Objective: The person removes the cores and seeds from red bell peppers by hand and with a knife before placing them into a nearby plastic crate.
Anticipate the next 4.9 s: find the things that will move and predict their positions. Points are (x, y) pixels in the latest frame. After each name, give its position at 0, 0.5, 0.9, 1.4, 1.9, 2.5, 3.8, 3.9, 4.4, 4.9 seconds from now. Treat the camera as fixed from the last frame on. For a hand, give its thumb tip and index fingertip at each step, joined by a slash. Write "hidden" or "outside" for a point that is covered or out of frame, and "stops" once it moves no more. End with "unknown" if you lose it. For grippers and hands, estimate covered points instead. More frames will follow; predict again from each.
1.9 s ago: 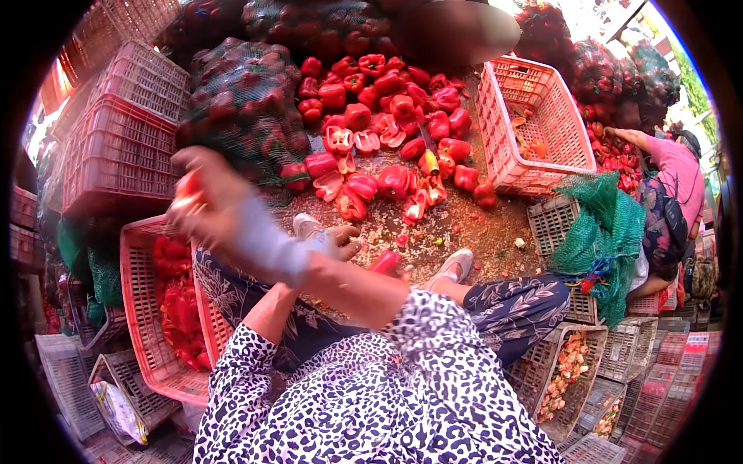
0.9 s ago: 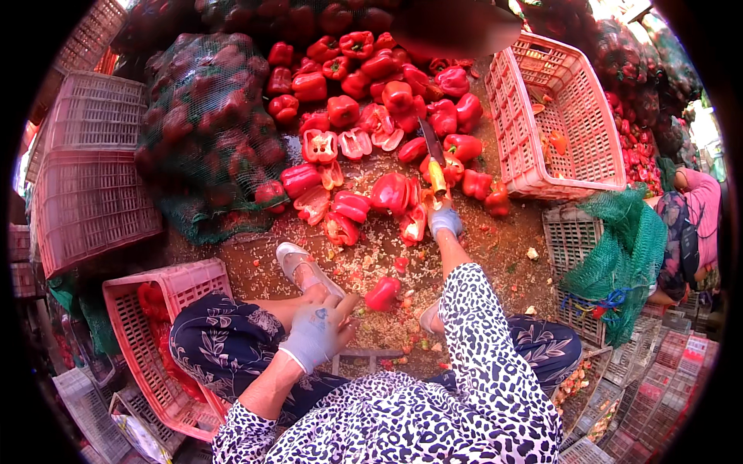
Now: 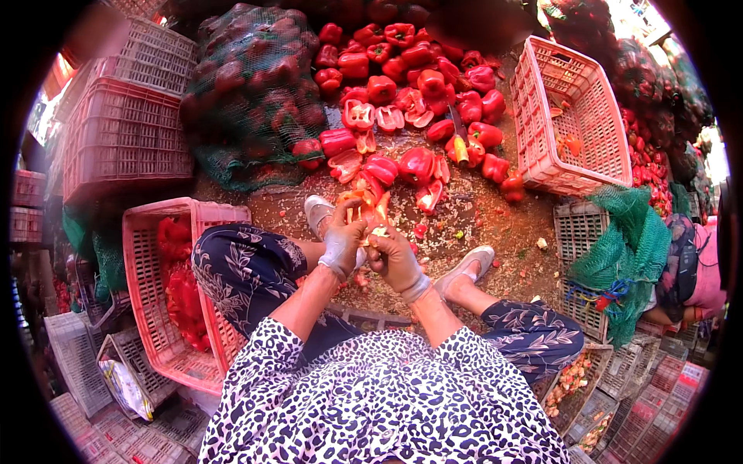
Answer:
orange-red pepper half: (367, 210) (379, 201) (371, 204) (368, 203) (366, 204) (359, 189) (385, 198) (387, 194) (374, 186) (108, 283)
red pepper half: (428, 197) (428, 197) (428, 197) (428, 197) (423, 212) (371, 203) (371, 213) (371, 209) (371, 214) (116, 300)
narrow red pepper piece: (441, 169) (441, 169) (441, 169) (441, 169) (441, 169) (441, 169) (441, 169) (441, 169) (436, 174) (134, 213)
left hand: (362, 223)/(358, 202) (370, 225)/(374, 199) (371, 228)/(368, 198) (362, 224)/(363, 203) (373, 217)/(366, 212) (375, 206)/(367, 195) (356, 199)/(368, 196) (359, 202)/(370, 198) (356, 211)/(360, 204) (119, 296)/(108, 289)
right hand: (372, 238)/(369, 234) (383, 229)/(376, 229) (374, 254)/(376, 245) (425, 229)/(438, 212) (431, 211)/(431, 216) (381, 233)/(392, 204) (437, 220)/(450, 198) (438, 212)/(452, 191) (431, 187)/(439, 182) (160, 238)/(159, 205)

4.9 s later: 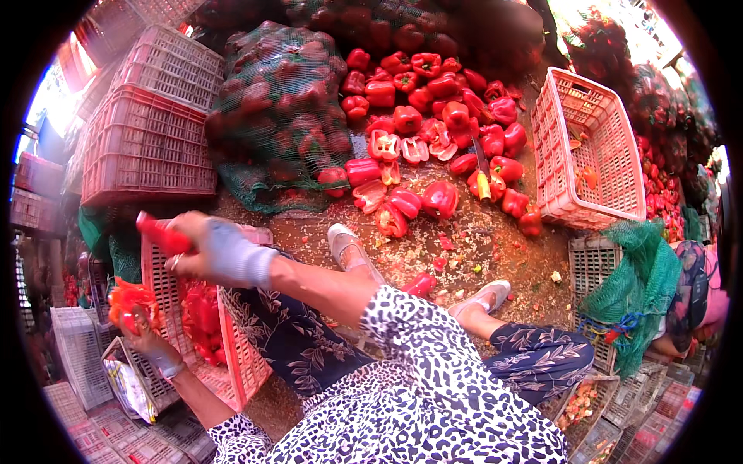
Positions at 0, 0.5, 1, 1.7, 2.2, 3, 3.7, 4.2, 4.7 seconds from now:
large split red pepper: (439, 200) (440, 198) (437, 194) (387, 233) (407, 257) (406, 264) (197, 301) hidden hidden
left hand: (138, 308)/(127, 299) (190, 273)/(189, 255) (377, 250)/(375, 241) (373, 233)/(363, 217) (397, 262)/(387, 229) (390, 263)/(384, 234) (182, 286)/(164, 267) (429, 282)/(422, 261) (426, 282)/(423, 265)
right hand: (189, 263)/(188, 229) (436, 207)/(448, 204) (421, 210)/(437, 204) (391, 271)/(404, 252) (402, 251)/(390, 247) (409, 302)/(410, 279) (530, 301)/(524, 281) (580, 338)/(599, 326) (475, 308)/(483, 295)

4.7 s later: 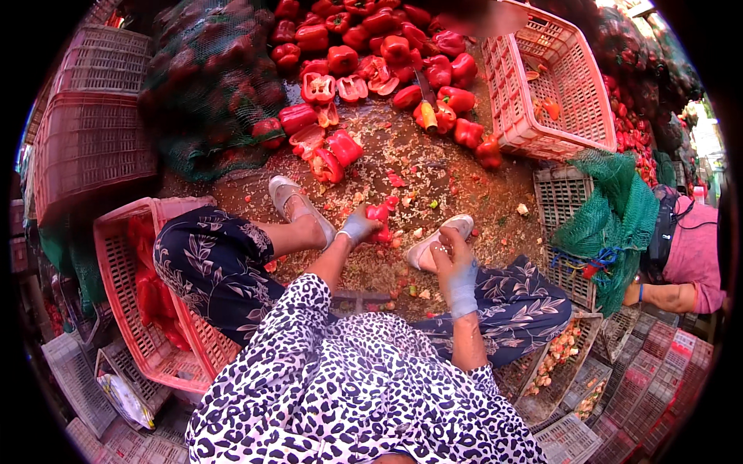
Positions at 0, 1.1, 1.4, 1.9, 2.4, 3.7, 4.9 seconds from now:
red bell pepper half: (377, 223) (375, 210) (368, 202) (372, 249) (373, 255) (138, 262) hidden
left hand: (380, 223)/(375, 206) (386, 207)/(376, 182) (376, 198)/(366, 176) (383, 246)/(393, 207) (384, 261)/(387, 233) (139, 260)/(126, 251) (301, 169)/(290, 155)
right hand: (433, 245)/(441, 230) (382, 235)/(410, 196) (393, 232)/(426, 200) (407, 219)/(414, 192) (388, 253)/(395, 224) (579, 357)/(594, 355) (364, 141)/(347, 145)

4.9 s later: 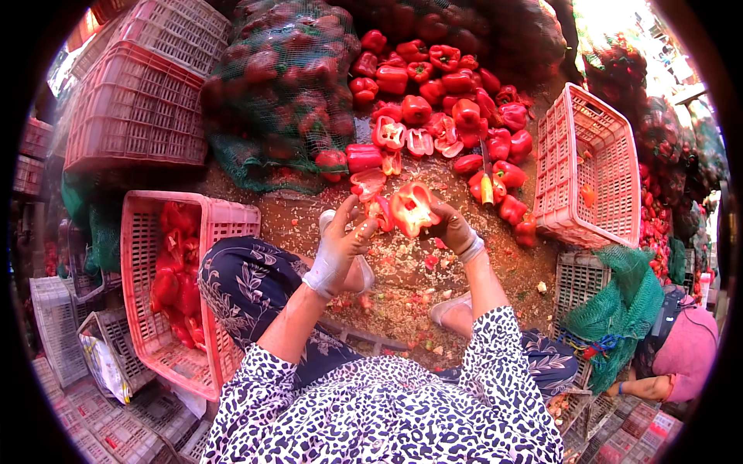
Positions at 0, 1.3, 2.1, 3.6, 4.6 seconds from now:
cleaver with yellow handle: (485, 174) (485, 174) (485, 174) (474, 176) (438, 233)
split red bell pepper: (412, 210) (400, 250) (306, 215) hidden hidden
red bell pepper with orange tint: (496, 189) (496, 189) (496, 189) (496, 189) (465, 212)
left hand: (374, 222)/(361, 200) (386, 246)/(392, 225) (277, 232)/(271, 195) (401, 265)/(407, 247) (406, 274)/(405, 245)
right hand: (431, 206)/(412, 203) (408, 254)/(411, 240) (469, 240)/(450, 240) (454, 214)/(461, 210) (464, 226)/(467, 215)

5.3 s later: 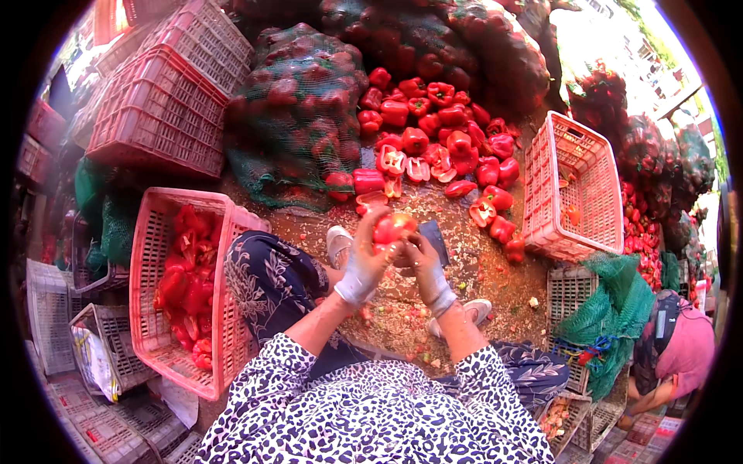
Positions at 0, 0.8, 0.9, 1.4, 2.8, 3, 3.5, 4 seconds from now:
red bell pepper with orange tint: (394, 229) (410, 257) (411, 261) (404, 256) (174, 301) hidden hidden hidden
left hand: (403, 245)/(387, 210) (420, 276)/(414, 231) (420, 282)/(415, 237) (414, 275)/(408, 240) (180, 306)/(163, 286) (196, 276)/(186, 263) (372, 220)/(376, 204) (383, 245)/(386, 227)
right hand: (404, 241)/(402, 239) (421, 259)/(412, 245) (419, 269)/(412, 252) (409, 264)/(413, 248) (560, 316)/(569, 303) (595, 400)/(608, 397) (427, 251)/(423, 224) (421, 243)/(419, 234)

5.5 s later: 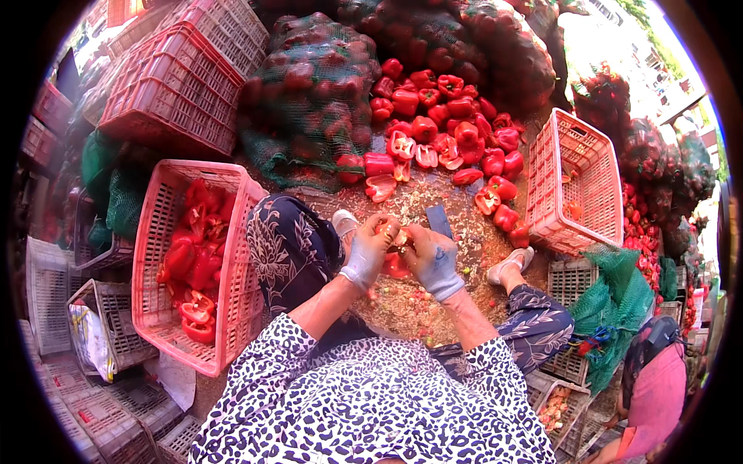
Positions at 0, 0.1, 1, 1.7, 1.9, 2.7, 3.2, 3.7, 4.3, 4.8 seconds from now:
cut red bell pepper: (395, 254) (392, 258) (409, 263) (404, 246) (402, 244) (213, 244) hidden hidden hidden hidden
open red pepper half: (380, 188) (380, 188) (380, 188) (380, 188) (380, 188) (380, 188) (380, 188) (389, 204) (390, 200) (157, 211)
small red pepper piece: (402, 171) (402, 171) (402, 171) (402, 171) (402, 171) (402, 171) (402, 171) (402, 172) (407, 192) (188, 164)
left hand: (398, 221)/(397, 223) (393, 223)/(392, 226) (408, 232)/(413, 228) (410, 245)/(408, 219) (403, 244)/(401, 218) (225, 248)/(223, 238) (340, 199)/(341, 197) (384, 203)/(377, 203) (398, 192)/(400, 197) (172, 233)/(165, 226)
right hand: (408, 245)/(411, 233) (406, 250)/(408, 238) (411, 257)/(410, 229) (412, 235)/(424, 218) (416, 224)/(424, 216) (567, 415)/(577, 415) (429, 195)/(436, 192) (400, 185)/(407, 175) (402, 210)/(402, 196) (197, 200)/(183, 190)

